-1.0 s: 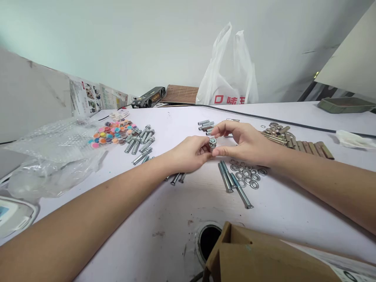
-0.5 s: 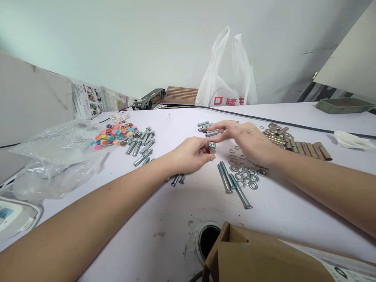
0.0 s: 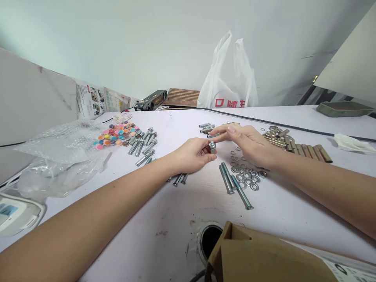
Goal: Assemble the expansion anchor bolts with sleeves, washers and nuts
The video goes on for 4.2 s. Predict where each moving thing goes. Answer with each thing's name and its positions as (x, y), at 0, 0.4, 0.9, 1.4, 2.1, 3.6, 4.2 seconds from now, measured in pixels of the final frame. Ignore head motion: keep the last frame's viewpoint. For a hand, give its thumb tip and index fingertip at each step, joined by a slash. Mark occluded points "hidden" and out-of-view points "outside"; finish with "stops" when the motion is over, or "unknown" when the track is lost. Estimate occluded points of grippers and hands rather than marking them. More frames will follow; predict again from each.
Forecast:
silver anchor bolt with sleeve: (211, 149) (206, 135) hidden hidden hidden hidden hidden
silver hex nut: (212, 145) (205, 128) hidden hidden hidden hidden hidden
steel anchor bolt: (229, 176) (229, 176) (229, 176) (229, 176) hidden (218, 152) (213, 156)
left hand: (218, 156)/(214, 157) (212, 147)/(205, 149) (141, 148)/(132, 147) (203, 157)/(193, 161) (224, 174)/(212, 177) (222, 159)/(216, 164) (221, 159)/(216, 161)
right hand: (228, 124)/(217, 142) (238, 114)/(247, 142) (229, 123)/(240, 139) (228, 157)/(251, 159) (239, 170)/(268, 166) (246, 141)/(243, 143) (236, 142)/(236, 141)

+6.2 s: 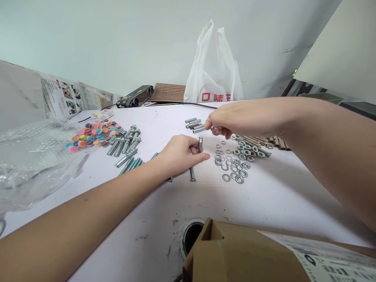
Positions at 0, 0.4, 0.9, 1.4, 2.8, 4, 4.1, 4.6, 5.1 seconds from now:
silver flat washer: hidden (198, 135) (199, 136) (201, 138) (200, 144) stops
left hand: (210, 156)/(196, 158) (209, 149)/(198, 153) (208, 149)/(198, 153) (209, 150)/(196, 155) (209, 151)/(194, 156) (208, 152)/(195, 156) (207, 152)/(193, 156) (205, 151)/(191, 155) (202, 152)/(192, 156)
right hand: (212, 126)/(213, 132) (198, 136)/(201, 133) (201, 137)/(201, 138) (204, 134)/(204, 135) (213, 138)/(222, 140) (202, 144)/(202, 142) (199, 146)/(200, 140) (203, 145)/(200, 130) (203, 149)/(199, 133)

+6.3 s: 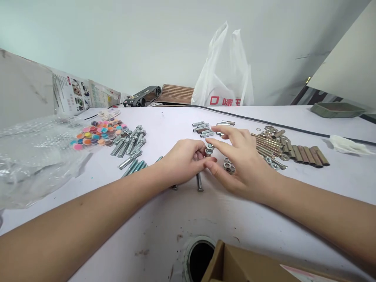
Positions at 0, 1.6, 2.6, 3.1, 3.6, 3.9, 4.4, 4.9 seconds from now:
left hand: (214, 160)/(200, 162) (216, 159)/(199, 163) (148, 113)/(125, 123) (126, 153)/(113, 152) unknown
right hand: (215, 159)/(211, 144) (220, 164)/(212, 148) (227, 159)/(220, 148) (227, 160)/(218, 150) (241, 136)/(236, 133) (233, 140)/(231, 134) (233, 136)/(234, 137) (226, 132)/(224, 137)

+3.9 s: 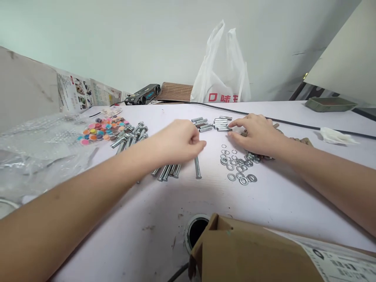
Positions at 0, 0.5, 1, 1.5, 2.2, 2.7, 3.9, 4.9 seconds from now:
silver expansion sleeve: (223, 129) (222, 130) (219, 132) (218, 128) (210, 142) (209, 146) stops
left hand: (204, 144)/(189, 150) (209, 163)/(186, 167) (213, 149)/(201, 155) (215, 150)/(204, 156) (214, 154)/(204, 157) (217, 165)/(213, 142) (215, 155)/(212, 156) (215, 155)/(210, 157)
right hand: (230, 133)/(229, 128) (229, 129)/(231, 130) (221, 123)/(220, 129) (220, 121)/(216, 122) (226, 122)/(226, 121) (245, 169)/(246, 161) (233, 147)/(233, 148) (231, 171)/(232, 165)

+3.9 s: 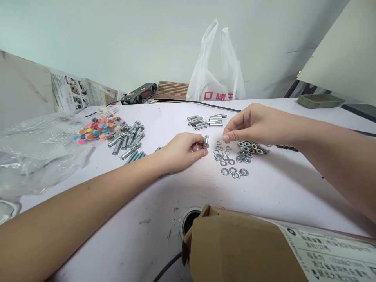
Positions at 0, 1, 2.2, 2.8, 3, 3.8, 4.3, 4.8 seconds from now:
silver flat washer: hidden hidden (222, 149) (207, 140) (207, 142) (209, 144) stops
right hand: (225, 144)/(226, 145) (223, 167)/(225, 162) (224, 155)/(232, 153) (204, 138)/(211, 143) (202, 139)/(207, 142) (239, 148)/(246, 147) (231, 138)/(239, 143) (216, 142)/(214, 145)

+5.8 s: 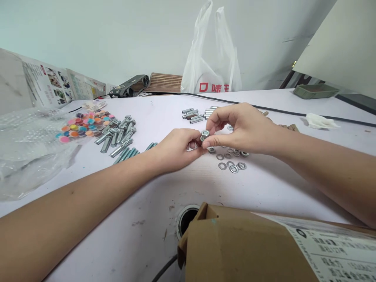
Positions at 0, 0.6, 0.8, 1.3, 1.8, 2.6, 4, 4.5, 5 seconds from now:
steel anchor bolt: (202, 142) (203, 142) (203, 143) (203, 142) (201, 142) (164, 121) hidden hidden hidden
silver expansion sleeve: hidden (202, 146) (203, 146) (202, 145) (201, 145) (164, 123) hidden hidden hidden
silver flat washer: hidden (204, 141) (203, 140) (203, 140) (201, 140) (165, 115) hidden hidden hidden
silver hex nut: (205, 135) (204, 136) (204, 136) (204, 136) (201, 136) (166, 113) hidden hidden hidden
steel anchor bolt: hidden hidden hidden hidden hidden hidden (190, 157) (189, 154) (204, 145)
left hand: (206, 150)/(196, 153) (206, 150)/(197, 154) (206, 152)/(201, 152) (205, 151)/(200, 153) (204, 149)/(199, 153) (166, 137)/(152, 139) (152, 126)/(134, 125) (190, 153)/(181, 159) (204, 150)/(192, 154)
right hand: (205, 146)/(207, 136) (211, 146)/(194, 127) (215, 129)/(212, 135) (213, 132)/(202, 132) (210, 140)/(199, 135) (221, 130)/(218, 130) (219, 134)/(216, 134) (211, 158)/(223, 161) (212, 150)/(218, 151)

